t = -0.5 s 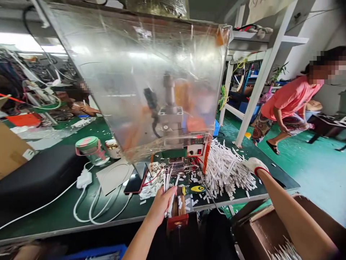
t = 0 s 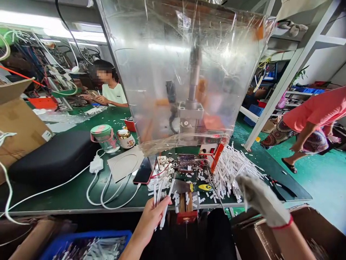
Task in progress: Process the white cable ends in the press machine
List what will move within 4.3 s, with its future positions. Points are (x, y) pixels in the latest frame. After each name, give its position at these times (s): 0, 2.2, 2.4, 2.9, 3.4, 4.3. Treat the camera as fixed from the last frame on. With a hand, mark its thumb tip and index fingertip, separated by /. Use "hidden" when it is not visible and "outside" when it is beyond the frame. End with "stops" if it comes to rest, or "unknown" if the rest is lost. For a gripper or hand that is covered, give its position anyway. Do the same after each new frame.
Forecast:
bundle of white cables: (161, 201) (180, 184) (178, 182) (154, 197) (150, 203) (155, 190)
white flat cable piece: hidden hidden (247, 160) (189, 187) stops
left hand: (170, 195)/(169, 205) (191, 184)/(185, 191) (190, 182)/(184, 192) (164, 195)/(159, 205) (162, 197)/(164, 202) (167, 193)/(160, 205)

